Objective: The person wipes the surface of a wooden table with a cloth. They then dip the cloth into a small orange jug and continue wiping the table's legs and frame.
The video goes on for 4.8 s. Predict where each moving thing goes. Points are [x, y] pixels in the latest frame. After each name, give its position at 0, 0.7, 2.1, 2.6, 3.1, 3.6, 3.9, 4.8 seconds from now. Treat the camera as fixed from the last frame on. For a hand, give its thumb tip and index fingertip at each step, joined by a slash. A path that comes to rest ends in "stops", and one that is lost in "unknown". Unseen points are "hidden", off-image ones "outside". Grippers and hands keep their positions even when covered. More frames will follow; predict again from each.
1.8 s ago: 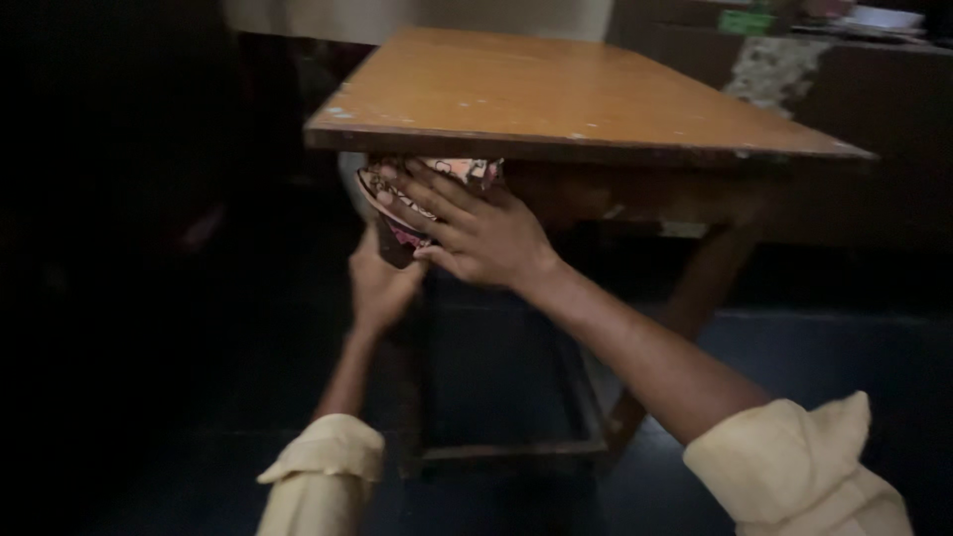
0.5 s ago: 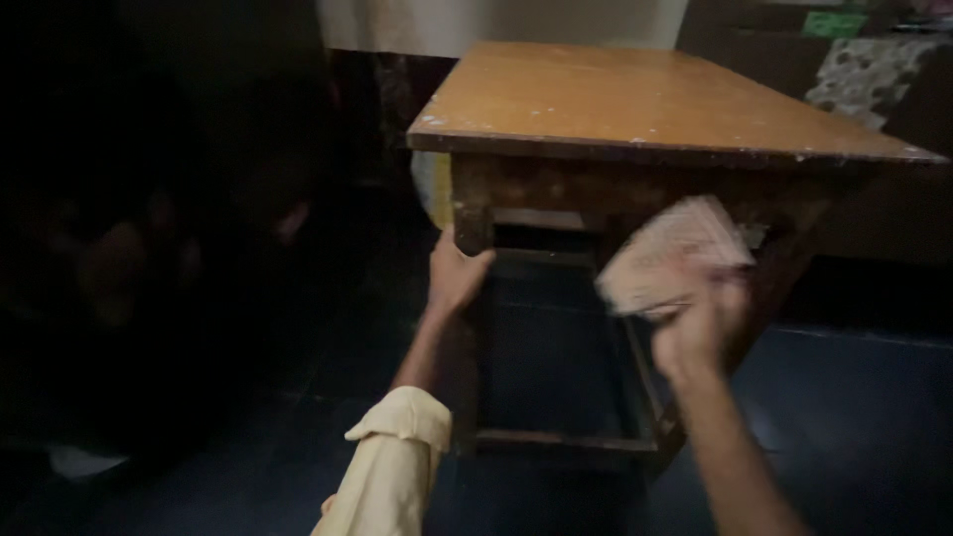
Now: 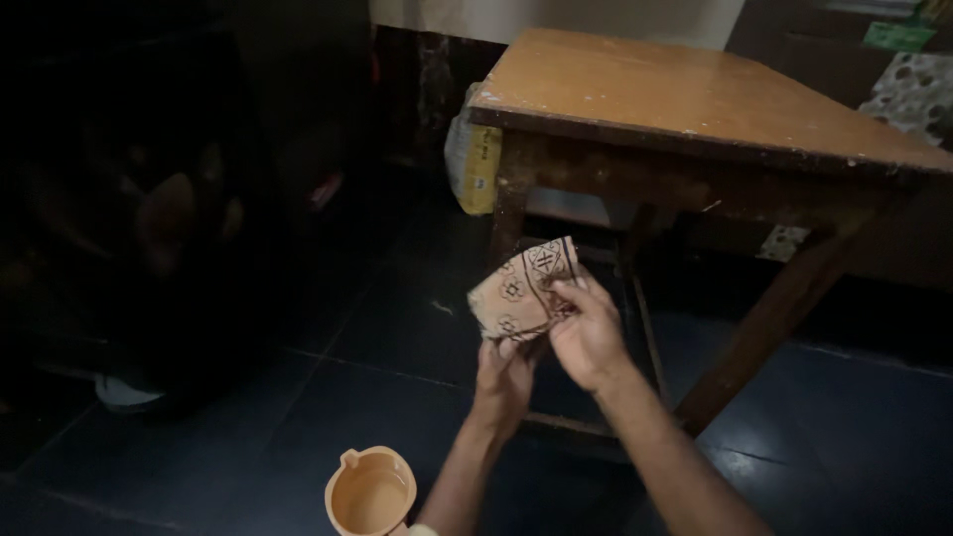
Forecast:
folded peach patterned cloth: [524, 290] [521, 159] [584, 161] [651, 175] [561, 151] [514, 143] [640, 165] [665, 186]
left hand: [502, 329]/[519, 295] [516, 145]/[516, 139] [564, 150]/[567, 142] [625, 157]/[630, 154] [557, 142]/[558, 136] [517, 134]/[519, 124] [623, 150]/[628, 151] [656, 179]/[663, 173]
right hand: [562, 286]/[555, 259] [707, 134]/[719, 96] [694, 110]/[688, 126] [691, 115]/[698, 139] [689, 114]/[700, 140] [699, 117]/[696, 127] [698, 117]/[706, 141] [796, 128]/[756, 119]

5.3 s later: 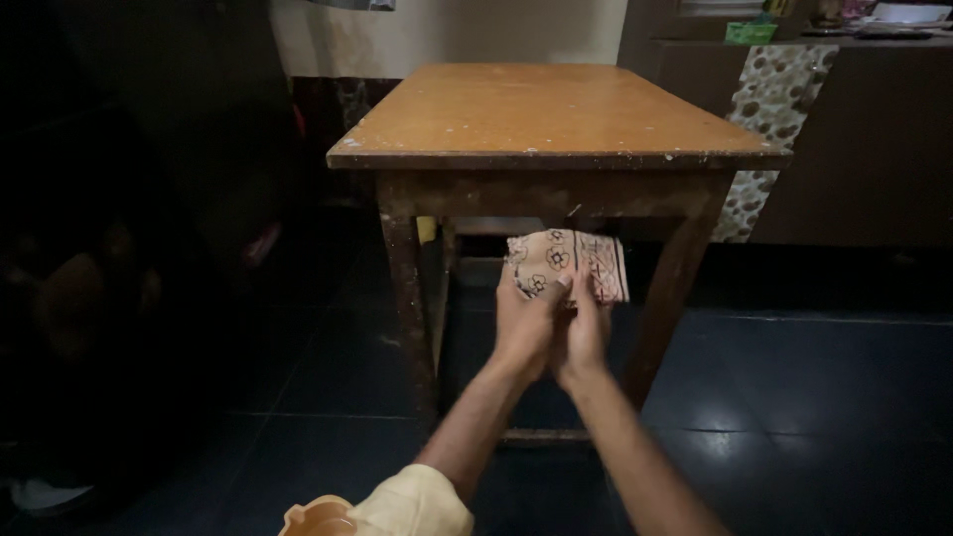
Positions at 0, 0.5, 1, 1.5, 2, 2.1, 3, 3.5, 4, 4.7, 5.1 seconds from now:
folded peach patterned cloth: [566, 265] [607, 209] [533, 204] [669, 203] [590, 194] [628, 192] [749, 185] [607, 185] [358, 200] [413, 227] [490, 216]
left hand: [563, 277]/[548, 253] [466, 202]/[455, 137] [483, 214]/[469, 146] [473, 206]/[477, 146] [480, 203]/[484, 146] [477, 201]/[482, 145] [483, 197]/[487, 141] [465, 207]/[483, 131] [335, 253]/[322, 211] [407, 266]/[393, 239] [417, 266]/[399, 237]
right hand: [584, 275]/[563, 260] [620, 199]/[625, 183] [542, 194]/[541, 183] [677, 191]/[668, 174] [620, 184]/[604, 175] [659, 182]/[642, 173] [771, 172]/[752, 153] [628, 177]/[620, 159] [380, 191]/[373, 181] [394, 254]/[374, 227] [490, 233]/[466, 205]

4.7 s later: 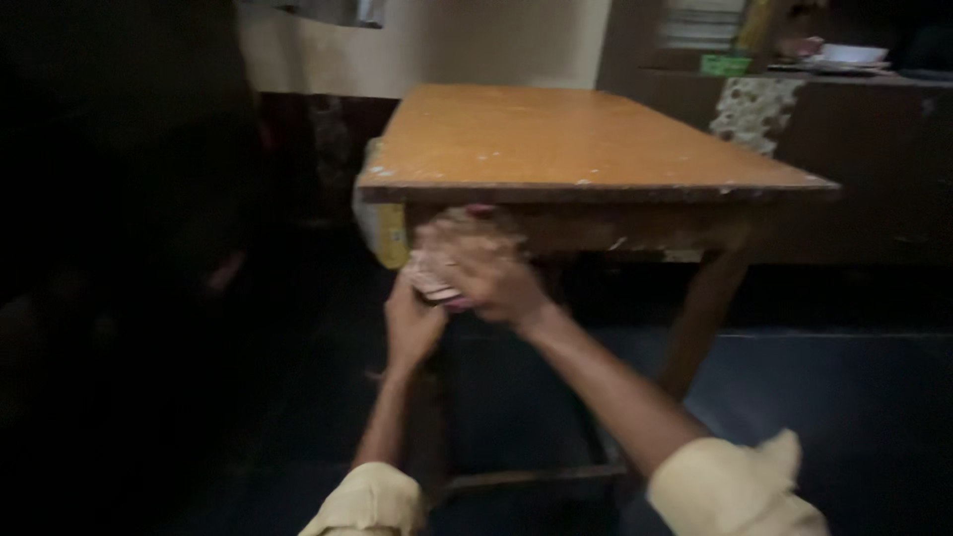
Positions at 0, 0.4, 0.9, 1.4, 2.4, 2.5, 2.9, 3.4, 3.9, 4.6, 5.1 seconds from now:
folded peach patterned cloth: [462, 255] [536, 242] [768, 228] [559, 233] [781, 238] [744, 252] [521, 284] [430, 262] [417, 272] [420, 274] [436, 398]
left hand: [446, 290]/[430, 262] [455, 290]/[436, 259] [460, 279]/[445, 260] [454, 287]/[438, 263] [476, 310]/[430, 278] [481, 327]/[430, 293] [443, 338]/[445, 325] [440, 356]/[407, 330] [442, 375]/[406, 341] [434, 388]/[403, 345] [420, 403]/[402, 348]
right hand: [441, 282]/[422, 254] [536, 259]/[512, 231] [742, 235]/[771, 196] [515, 260]/[524, 215] [776, 242]/[783, 220] [760, 251]/[755, 233] [516, 295]/[518, 264] [428, 297]/[404, 277] [434, 292]/[404, 269] [434, 292]/[404, 275] [442, 418]/[427, 394]

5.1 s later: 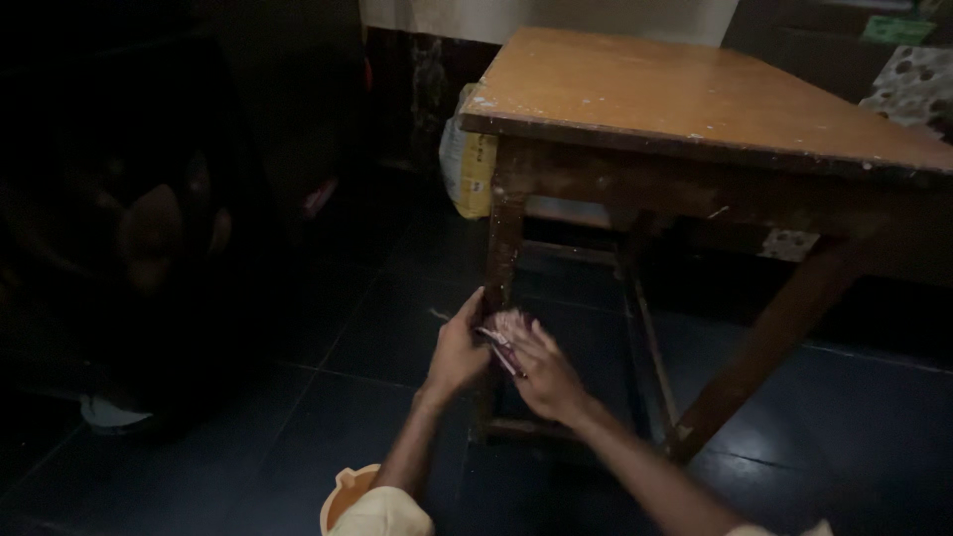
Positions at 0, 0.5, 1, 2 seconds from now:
folded peach patterned cloth: [506, 338] [516, 242] [550, 237] [613, 462]
left hand: [493, 338]/[484, 286] [526, 273]/[505, 245] [523, 273]/[505, 247] [606, 475]/[597, 461]
right hand: [509, 358]/[498, 334] [511, 256]/[527, 223] [535, 244]/[529, 244] [640, 441]/[627, 409]

